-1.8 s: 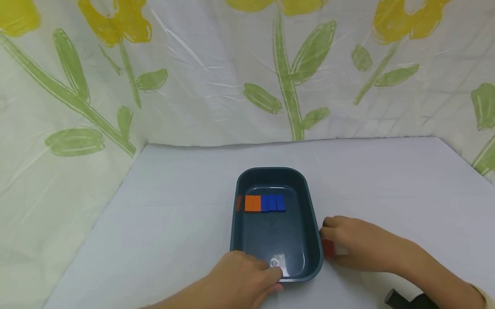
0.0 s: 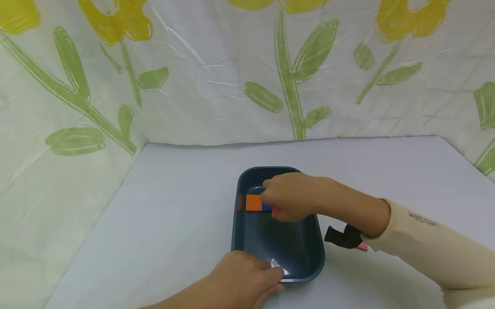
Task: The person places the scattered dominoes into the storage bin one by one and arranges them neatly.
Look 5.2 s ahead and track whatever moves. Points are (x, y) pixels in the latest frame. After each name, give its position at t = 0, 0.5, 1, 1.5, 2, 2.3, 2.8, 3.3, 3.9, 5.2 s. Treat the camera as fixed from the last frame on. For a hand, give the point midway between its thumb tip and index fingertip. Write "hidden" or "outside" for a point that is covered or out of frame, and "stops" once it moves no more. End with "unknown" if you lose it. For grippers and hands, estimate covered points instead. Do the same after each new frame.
pink domino: (276, 211) (264, 218) (259, 221) (255, 224) (251, 219) stops
pink domino: (363, 246) (363, 246) (363, 246) (363, 246) (363, 246) (363, 246) (363, 246) (363, 246) (363, 246) (345, 243)
pink domino: (354, 231) (354, 231) (354, 231) (354, 231) (354, 231) (354, 231) (354, 231) (354, 231) (354, 231) (354, 242)
right hand: (272, 211) (262, 220) (253, 224) (258, 229) (265, 248) (263, 248) (261, 243) (281, 226) (340, 236) (340, 247)

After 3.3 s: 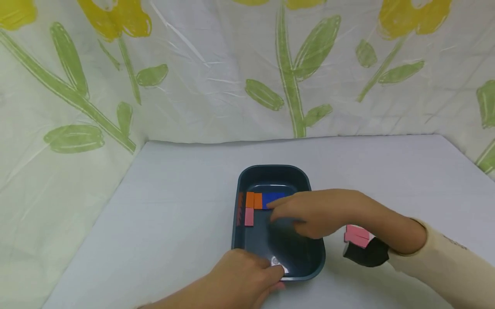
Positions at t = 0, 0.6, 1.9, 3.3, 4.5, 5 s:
pink domino: (357, 240) (357, 240) (345, 242) (346, 229) (311, 208) (288, 211)
pink domino: (358, 232) (358, 232) (355, 241) stops
right hand: (282, 225) (341, 235) (340, 246) (340, 236) (306, 216) (284, 216)

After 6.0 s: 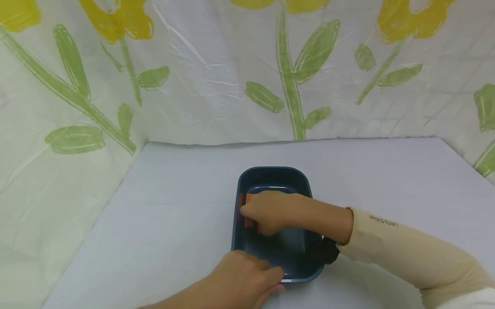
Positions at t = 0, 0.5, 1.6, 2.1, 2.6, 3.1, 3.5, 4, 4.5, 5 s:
pink domino: (354, 244) (354, 244) (354, 244) (354, 244) (354, 244) (354, 244) (354, 244) (351, 242) (350, 232) (321, 219)
right hand: (255, 226) (254, 230) (263, 243) (277, 226) (323, 224) (353, 244) (352, 250) (349, 248) (344, 243) (317, 228)

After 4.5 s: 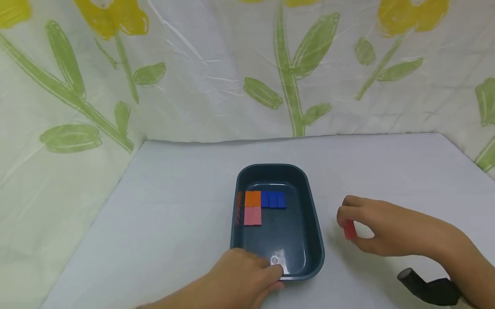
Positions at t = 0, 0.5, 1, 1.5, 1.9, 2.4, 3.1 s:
pink domino: (350, 229) (319, 218) (294, 212) (274, 226) (269, 230) (265, 215) (263, 217)
right hand: (343, 240) (316, 226) (292, 220) (266, 226) (262, 229) (271, 241) (274, 248)

